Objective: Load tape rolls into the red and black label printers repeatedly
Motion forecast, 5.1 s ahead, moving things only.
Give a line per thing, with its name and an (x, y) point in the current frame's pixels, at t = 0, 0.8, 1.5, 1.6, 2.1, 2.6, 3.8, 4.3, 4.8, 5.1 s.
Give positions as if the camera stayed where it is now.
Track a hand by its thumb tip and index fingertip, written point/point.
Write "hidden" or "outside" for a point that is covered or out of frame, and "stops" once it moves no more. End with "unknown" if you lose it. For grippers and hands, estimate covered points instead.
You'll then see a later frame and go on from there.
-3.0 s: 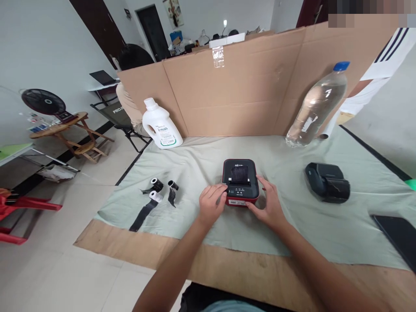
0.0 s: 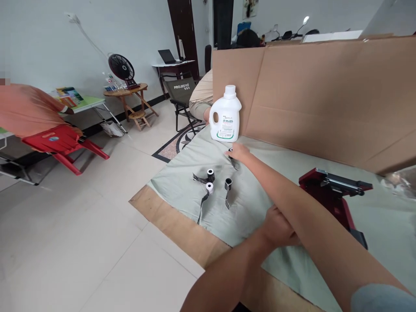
red and black label printer: hidden (329, 213) (337, 223) (337, 222) (335, 218) (322, 217) (320, 216) (317, 215) (319, 216) (331, 218)
black tape roll with long matte tail: (231, 154) (233, 156) (233, 156) (233, 156) (233, 156) (233, 156) (233, 156) (233, 159) (229, 175) (226, 186)
black tape roll with short glossy tail: (228, 185) (262, 188) (324, 212) (328, 212) (337, 224) hidden hidden hidden hidden hidden
right hand: (226, 152)/(231, 149) (270, 186)/(269, 182) (325, 206)/(315, 203) (325, 207)/(319, 209) (377, 195)/(360, 191) (350, 220)/(353, 201) (357, 224)/(349, 205) (356, 223)/(343, 205) (359, 227)/(345, 209) (333, 247)/(351, 221)

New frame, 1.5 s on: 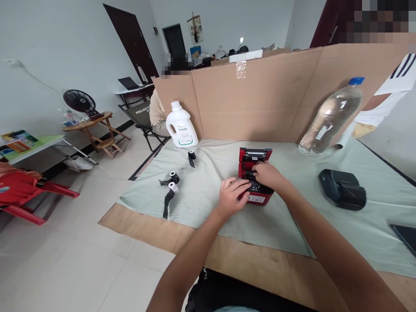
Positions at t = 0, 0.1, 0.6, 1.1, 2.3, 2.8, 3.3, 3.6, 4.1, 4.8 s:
red and black label printer: (255, 180) (256, 179) (256, 178) (255, 181) (255, 182) (255, 182) (255, 182) (256, 179) (189, 147) (185, 149)
black tape roll with long matte tail: (192, 156) (192, 156) (192, 156) (192, 156) (192, 156) (191, 158) (189, 172) (188, 181) stops
left hand: (248, 191)/(251, 185) (249, 191)/(252, 185) (251, 194)/(256, 189) (243, 183)/(244, 178) (224, 164)/(224, 162) (191, 160)/(193, 155) (203, 178)/(202, 171) (246, 191)/(244, 177) (180, 146)/(181, 152) (176, 149)/(176, 152)
right hand: (255, 173)/(252, 173) (256, 173)/(253, 177) (270, 153)/(267, 155) (266, 176)/(269, 163) (271, 178)/(269, 167) (272, 178)/(268, 169) (273, 180)/(268, 171) (260, 199)/(268, 177) (195, 158)/(199, 142) (193, 160)/(196, 148)

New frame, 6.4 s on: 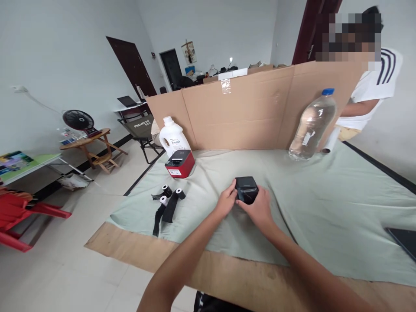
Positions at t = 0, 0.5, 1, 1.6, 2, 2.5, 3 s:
left hand: (237, 190)/(237, 179) (238, 193)/(238, 182) (234, 199)/(240, 188) (229, 202)/(238, 190) (229, 202)/(238, 190) (229, 197)/(238, 188) (229, 196)/(238, 187)
right hand: (238, 197)/(253, 185) (240, 202)/(255, 189) (254, 194)/(256, 186) (256, 192)/(256, 185) (256, 192)/(255, 185) (261, 192)/(258, 186) (249, 178)/(248, 179)

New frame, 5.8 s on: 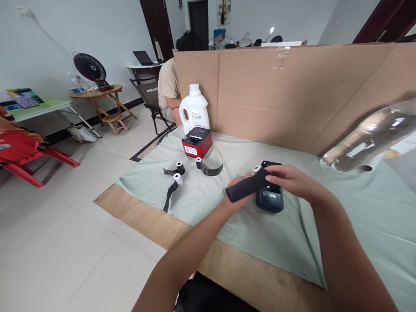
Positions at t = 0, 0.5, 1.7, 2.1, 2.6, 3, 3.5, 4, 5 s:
black label printer: (270, 192) (273, 185) (270, 195) (270, 195) (270, 195) (325, 194) (350, 210) (355, 210) (360, 212)
black tape roll with long matte tail: (259, 176) (270, 187) hidden hidden hidden hidden hidden hidden hidden
left hand: (256, 189)/(253, 178) (266, 198)/(272, 197) (265, 210)/(271, 209) (263, 209)/(272, 208) (266, 213)/(273, 211) (268, 219)/(274, 206) (269, 219)/(273, 206) (269, 219)/(273, 206) (187, 137)/(187, 140)
right hand: (262, 178)/(259, 182) (274, 183)/(266, 181) (270, 185)/(271, 181) (270, 186)/(270, 183) (257, 189)/(270, 180) (313, 187)/(326, 180) (337, 196)/(357, 191) (345, 195)/(365, 190) (207, 151)/(208, 143)

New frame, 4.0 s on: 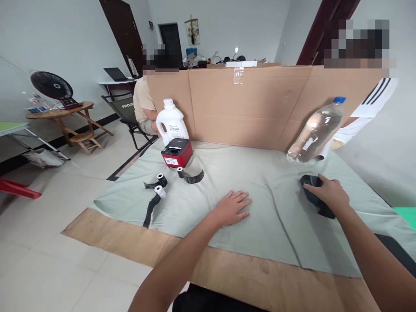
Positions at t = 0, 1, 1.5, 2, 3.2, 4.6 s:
red and black label printer: (177, 153) (178, 153) (197, 140) (251, 184) stops
left hand: (249, 213)/(252, 201) (166, 148)/(167, 151) (184, 140)/(188, 146) (234, 187)/(234, 180) (241, 197)/(243, 193) (241, 197)/(242, 193)
right hand: (306, 181)/(320, 175) (187, 160)/(187, 152) unknown

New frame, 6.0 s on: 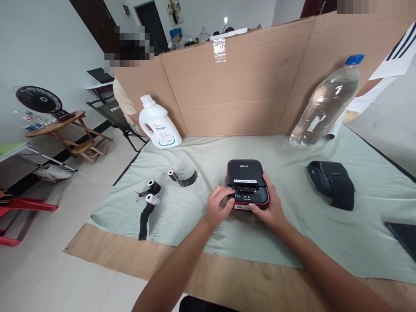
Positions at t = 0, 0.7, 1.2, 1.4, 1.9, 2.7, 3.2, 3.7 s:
red and black label printer: (247, 184) (247, 184) (247, 184) (247, 184) (247, 182) (242, 184) (241, 178) (244, 173)
black tape roll with short glossy tail: hidden hidden hidden (245, 183) (245, 183) (246, 178) (162, 172) (162, 179)
right hand: (248, 202)/(264, 174) (248, 202)/(265, 174) (248, 202)/(266, 174) (249, 201)/(266, 174) (264, 185)/(254, 176) (245, 174)/(242, 171) (160, 171)/(162, 168) (160, 170)/(166, 168)

